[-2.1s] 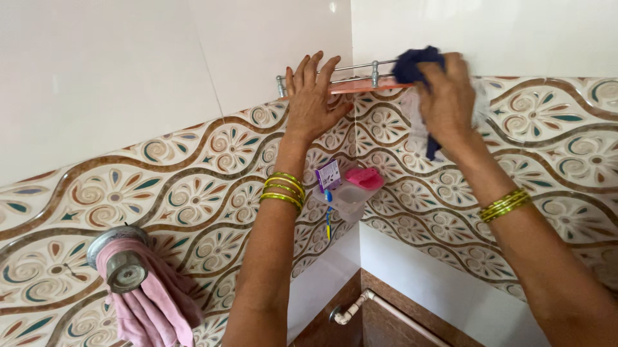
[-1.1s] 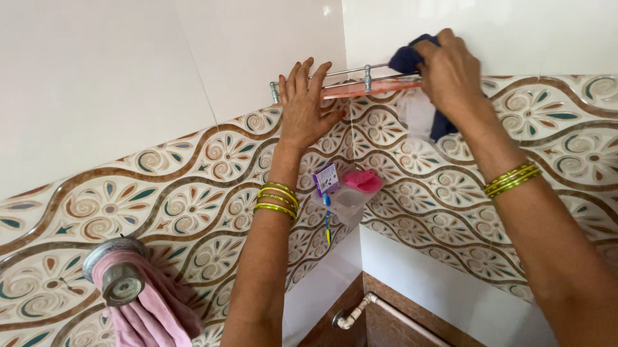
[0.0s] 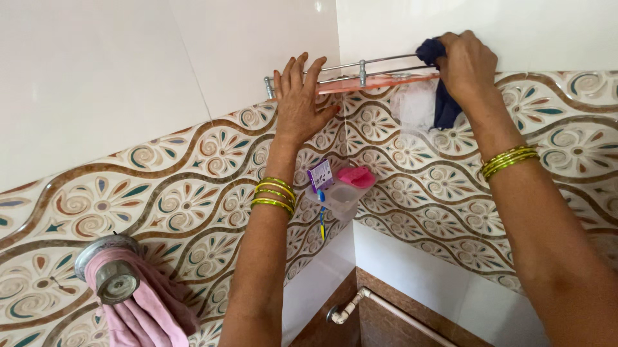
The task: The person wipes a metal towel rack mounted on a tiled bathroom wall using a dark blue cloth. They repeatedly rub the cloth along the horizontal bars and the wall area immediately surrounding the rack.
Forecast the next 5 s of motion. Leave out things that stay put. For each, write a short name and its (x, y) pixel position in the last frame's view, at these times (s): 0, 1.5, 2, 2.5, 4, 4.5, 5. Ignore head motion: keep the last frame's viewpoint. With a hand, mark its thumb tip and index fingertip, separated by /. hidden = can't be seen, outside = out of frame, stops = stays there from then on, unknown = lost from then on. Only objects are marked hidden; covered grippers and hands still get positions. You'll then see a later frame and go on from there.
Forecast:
dark blue cloth: (439, 79) (346, 78) (307, 100) (350, 77) (450, 93) (406, 72) (415, 88)
left hand: (338, 108)/(322, 57) (325, 107)/(294, 45) (268, 127)/(232, 77) (299, 127)/(280, 76) (339, 111)/(331, 54) stops
right hand: (439, 60)/(443, 44) (360, 95)/(353, 70) (265, 97)/(272, 89) (362, 81)/(360, 67) (451, 60)/(455, 50) (415, 68)/(418, 51) (409, 65)/(409, 52)

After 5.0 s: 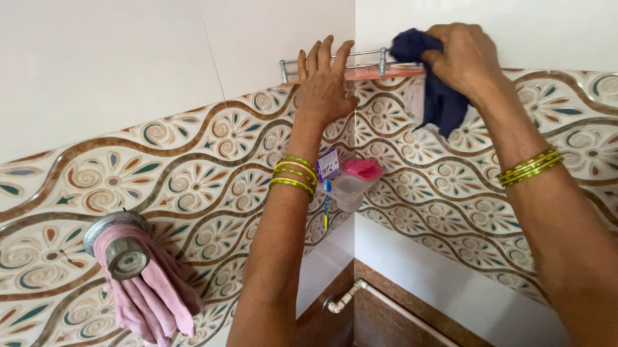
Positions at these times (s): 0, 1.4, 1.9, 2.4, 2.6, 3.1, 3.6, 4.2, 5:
dark blue cloth: (433, 82) (434, 46) (383, 64) (373, 69) (370, 64) (453, 55) (318, 102) (336, 65) (370, 54)
left hand: (351, 99)/(348, 41) (350, 97)/(347, 47) (349, 98)/(345, 47) (347, 97)/(343, 47) (349, 99)/(344, 47) (358, 91)/(344, 44) (299, 84)/(286, 79) (388, 76)/(385, 39) (365, 66)/(365, 42)
right hand: (428, 57)/(429, 44) (449, 12)/(451, 20) (394, 33)/(402, 28) (380, 35)/(387, 29) (376, 34)/(384, 29) (487, 18)/(477, 16) (342, 121)/(336, 66) (405, 42)/(410, 51) (415, 34)/(415, 60)

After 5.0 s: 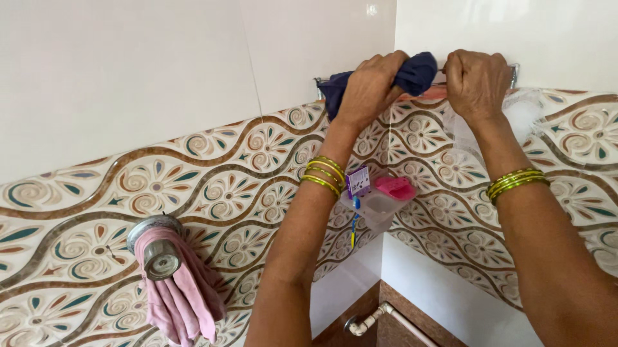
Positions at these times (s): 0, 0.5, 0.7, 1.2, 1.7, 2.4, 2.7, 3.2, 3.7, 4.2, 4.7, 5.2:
dark blue cloth: (408, 74) (373, 80) (421, 71) (341, 84) (383, 86) (379, 83) (388, 73) (430, 75) (346, 73) (381, 85) (341, 74) (440, 76)
left hand: (401, 85)/(403, 62) (374, 90)/(370, 68) (415, 80)/(418, 58) (340, 97)/(330, 73) (404, 109)/(417, 78) (435, 87)/(437, 57) (386, 81)/(383, 66) (424, 84)/(422, 62) (352, 71)/(344, 66) (444, 87)/(443, 55) (342, 71)/(336, 66) (442, 80)/(437, 55)
right hand: (458, 54)/(457, 80) (458, 54)/(456, 78) (458, 52)/(457, 77) (457, 54)/(456, 78) (459, 55)/(458, 80) (450, 64)/(455, 72) (458, 56)/(456, 78) (455, 58)/(457, 77) (458, 56)/(456, 79) (453, 64)/(457, 69) (460, 58)/(455, 76) (452, 66)/(455, 72)

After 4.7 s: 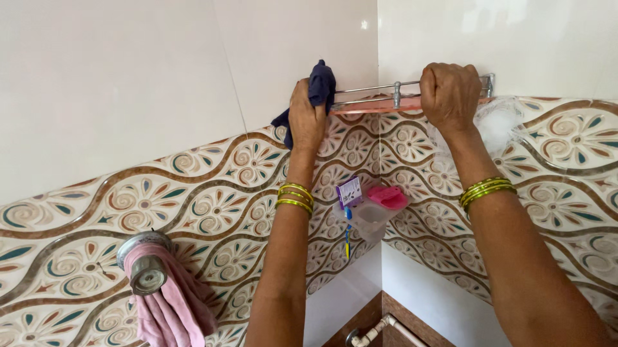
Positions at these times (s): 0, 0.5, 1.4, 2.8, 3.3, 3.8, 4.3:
dark blue cloth: (320, 89) (412, 88) (391, 84) (399, 90) (406, 110) (479, 118) (404, 111)
left hand: (320, 87)/(315, 82) (413, 92)/(407, 68) (410, 85)/(405, 65) (401, 114)/(369, 83) (385, 115)/(370, 83) (394, 118)/(369, 83) (377, 121)/(371, 82)
right hand: (432, 69)/(430, 86) (426, 77)/(430, 83) (443, 66)/(437, 49) (420, 94)/(404, 75) (425, 112)/(414, 92) (491, 99)/(480, 79) (421, 114)/(418, 94)

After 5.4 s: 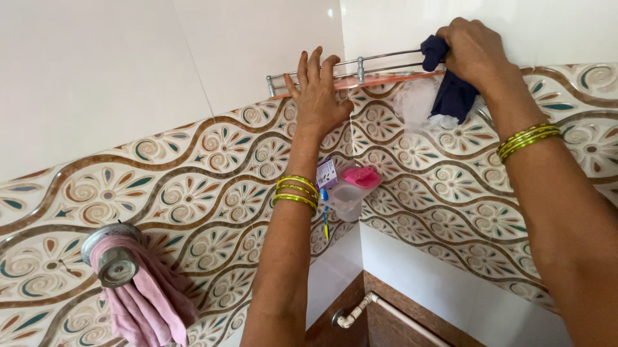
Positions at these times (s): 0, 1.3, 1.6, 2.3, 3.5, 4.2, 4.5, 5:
dark blue cloth: (448, 85) (352, 86) (441, 86) (395, 94) (417, 66) (426, 50) (341, 57) (267, 72)
left hand: (346, 107)/(337, 62) (345, 107)/(336, 58) (343, 108)/(338, 60) (347, 107)/(339, 60) (334, 108)/(324, 47) (330, 112)/(325, 48) (331, 111)/(304, 45) (258, 147)/(220, 105)
right hand: (449, 54)/(437, 43) (362, 73)/(357, 53) (442, 59)/(441, 37) (412, 76)/(397, 66) (420, 45)/(414, 20) (422, 25)/(425, 29) (347, 56)/(363, 50) (277, 91)/(279, 70)

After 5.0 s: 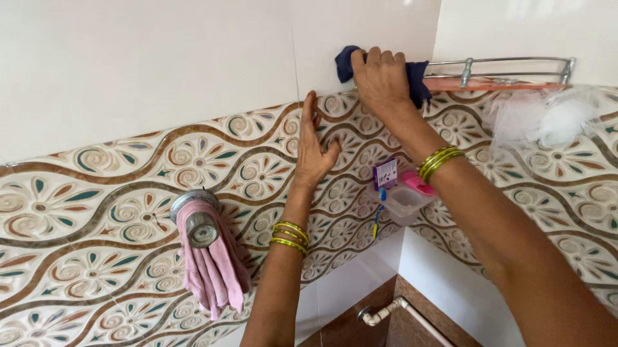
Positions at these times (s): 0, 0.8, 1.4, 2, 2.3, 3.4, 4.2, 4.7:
dark blue cloth: (351, 66) (516, 60) (451, 51) (530, 67) (451, 55) (473, 306) (412, 339) outside
left hand: (332, 141)/(305, 95) (419, 116)/(423, 58) (417, 119)/(423, 58) (406, 117)/(420, 59) (414, 120)/(421, 61) (423, 163)/(414, 110) (382, 308)/(385, 308) (397, 340)/outside
right hand: (357, 86)/(365, 64) (526, 39)/(532, 42) (453, 49)/(473, 44) (546, 42)/(543, 45) (453, 51)/(470, 50) (497, 274)/(487, 274) outside/(451, 346) (461, 342)/(442, 331)

